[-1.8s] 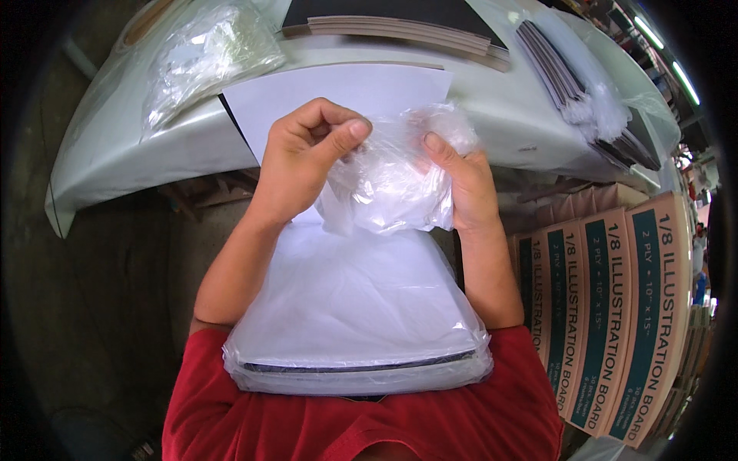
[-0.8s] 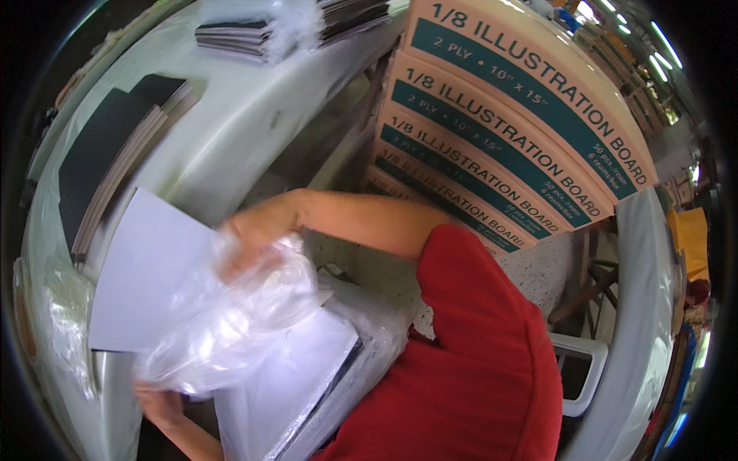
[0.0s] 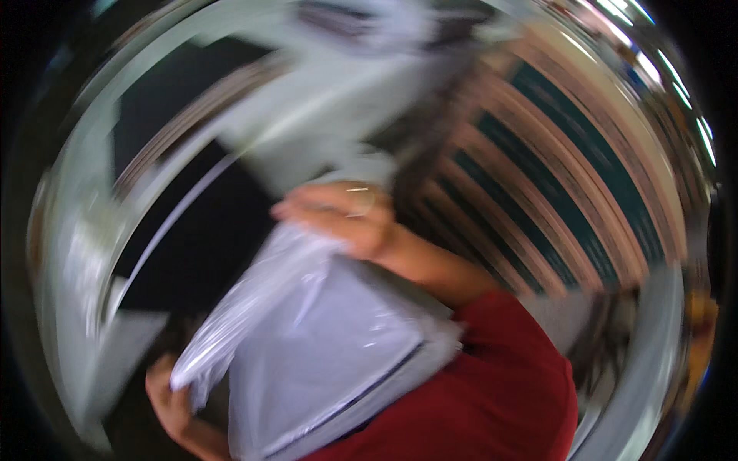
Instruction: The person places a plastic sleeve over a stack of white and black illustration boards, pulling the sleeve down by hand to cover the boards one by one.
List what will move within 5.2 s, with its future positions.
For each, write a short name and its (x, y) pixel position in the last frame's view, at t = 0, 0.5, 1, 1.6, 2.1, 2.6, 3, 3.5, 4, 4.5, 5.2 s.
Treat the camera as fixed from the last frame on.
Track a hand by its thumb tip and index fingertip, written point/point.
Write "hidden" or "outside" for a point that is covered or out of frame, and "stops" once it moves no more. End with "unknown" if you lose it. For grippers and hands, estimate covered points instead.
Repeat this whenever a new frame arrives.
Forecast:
bunch of clear plastic sleeves: (271, 282) (293, 270) (331, 242) (246, 252) (235, 251) (229, 266) (273, 267) (279, 281) (269, 229) (341, 232) (248, 240)
black and white illustration board: (248, 305) (262, 257) (303, 339) (303, 339) (303, 339) (303, 339) (303, 339) (303, 339) (303, 339) (303, 339) hidden
black and white illustration board: (196, 236) (196, 236) (196, 236) (196, 236) (196, 236) (196, 236) (196, 236) (196, 236) (178, 292) (222, 243) (261, 368)
left hand: (176, 369)/(173, 365) (242, 279)/(239, 263) (221, 308)/(226, 307) (231, 258)/(238, 262) (181, 259)/(188, 263) (178, 255)/(188, 261) (189, 301)/(211, 294) (195, 318)/(206, 320) (130, 288)/(107, 264) (194, 310)/(197, 307) (189, 256)/(183, 259)
right hand: (306, 213)/(288, 203) (300, 203)/(298, 202) (307, 200)/(301, 195) (192, 193)/(172, 217) (219, 230)/(218, 238) (206, 241)/(197, 245) (291, 224)/(273, 216) (332, 220)/(293, 203) (253, 133)/(227, 116) (307, 214)/(303, 219) (188, 147)/(163, 140)

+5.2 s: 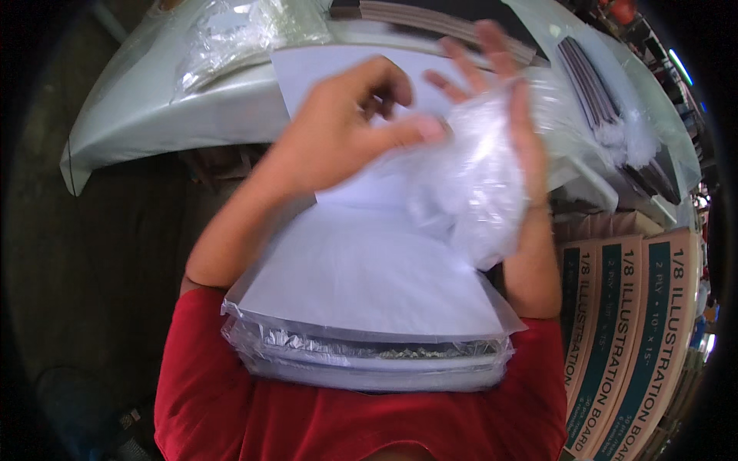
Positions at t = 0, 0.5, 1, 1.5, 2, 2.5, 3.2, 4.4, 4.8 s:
bunch of clear plastic sleeves: (475, 179) (424, 170) (426, 166) (448, 192) (438, 213) (468, 165) (446, 219) (387, 156) (383, 159)
black and white illustration board: (386, 127) (386, 127) (386, 127) (386, 127) (386, 127) (386, 127) (376, 140) (371, 272) (371, 272)
left hand: (411, 129)/(390, 123) (386, 109)/(382, 111) (374, 103)/(375, 114) (316, 155)/(346, 155) (327, 143)/(335, 161) (281, 95)/(283, 65) (308, 204)/(313, 208) (372, 96)/(371, 95) (373, 98)/(373, 100)
right hand: (534, 81)/(484, 37) (419, 105)/(410, 92) (418, 98)/(409, 96) (497, 182)/(483, 168) (490, 216)/(472, 176) (516, 114)/(527, 81) (439, 200)/(436, 203) (401, 100)/(394, 94) (408, 93)/(404, 89)

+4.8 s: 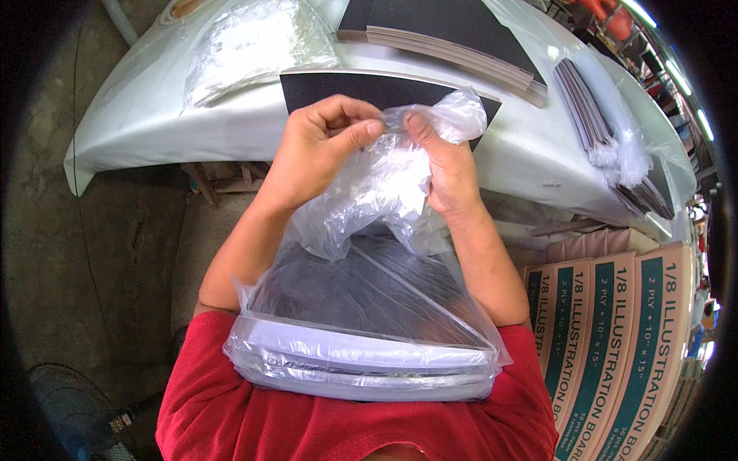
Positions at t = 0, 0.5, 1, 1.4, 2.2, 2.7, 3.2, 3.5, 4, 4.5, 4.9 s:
bunch of clear plastic sleeves: (386, 182) (399, 194) (395, 193) (432, 216) (446, 215) (483, 223) (449, 244) (514, 222) (469, 183) (455, 211) (444, 204)
black and white illustration board: (381, 95) (381, 95) (381, 95) (381, 95) (381, 95) (366, 199) (375, 189) (383, 168) (377, 294) stops
left hand: (379, 123)/(378, 124) (388, 121)/(387, 123) (400, 129)/(397, 122) (312, 144)/(345, 152) (267, 129)/(294, 101) (271, 142)/(287, 141) (300, 233)/(304, 234) (253, 131)/(281, 142) (446, 180)/(433, 141) (446, 158)/(442, 157) (430, 144)/(420, 159)
right hand: (412, 119)/(408, 115) (450, 136)/(435, 137) (448, 149)/(433, 138) (506, 212)/(490, 191) (494, 157)/(502, 142) (531, 174)/(523, 156) (443, 249)/(442, 252) (555, 171)/(550, 160) (506, 118)/(452, 79) (502, 152)/(460, 111) (459, 151)/(448, 139)

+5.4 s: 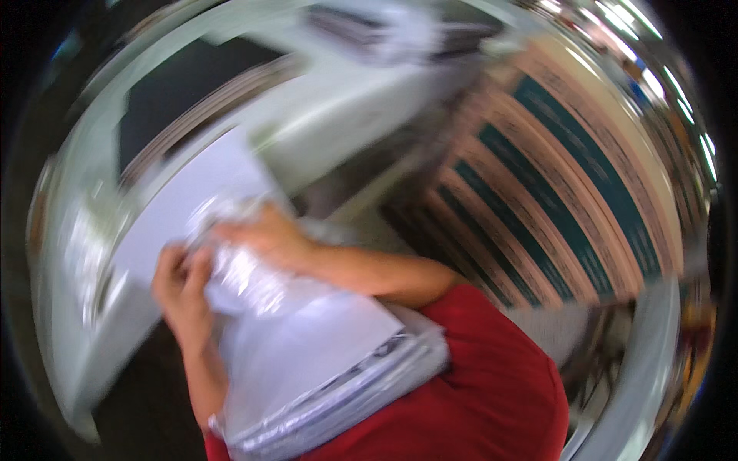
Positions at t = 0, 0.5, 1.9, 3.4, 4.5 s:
bunch of clear plastic sleeves: (244, 263) (253, 276) (307, 274) (262, 243) (248, 254)
left hand: (194, 251)/(192, 268) (177, 239)/(176, 238) (212, 247)/(205, 225) (209, 243)/(198, 226) (212, 273)/(217, 272)
right hand: (214, 236)/(209, 234) (202, 257)/(204, 242) (278, 254)/(267, 248) (218, 216)/(217, 209) (226, 208)/(224, 215)

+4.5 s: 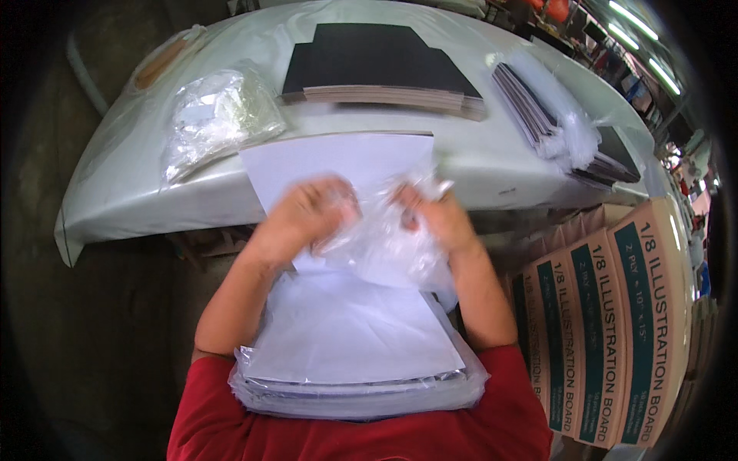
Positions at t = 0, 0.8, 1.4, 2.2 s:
bunch of clear plastic sleeves: (390, 236) (389, 256) (409, 257) (443, 256)
black and white illustration board: (344, 171) (344, 171) (344, 171) (341, 237)
left hand: (353, 229)/(352, 230) (257, 207)/(279, 211) (260, 279)/(287, 271) (256, 218)/(265, 210)
right hand: (397, 191)/(388, 193) (401, 244)/(396, 244) (462, 205)/(433, 187) (468, 197)/(456, 180)

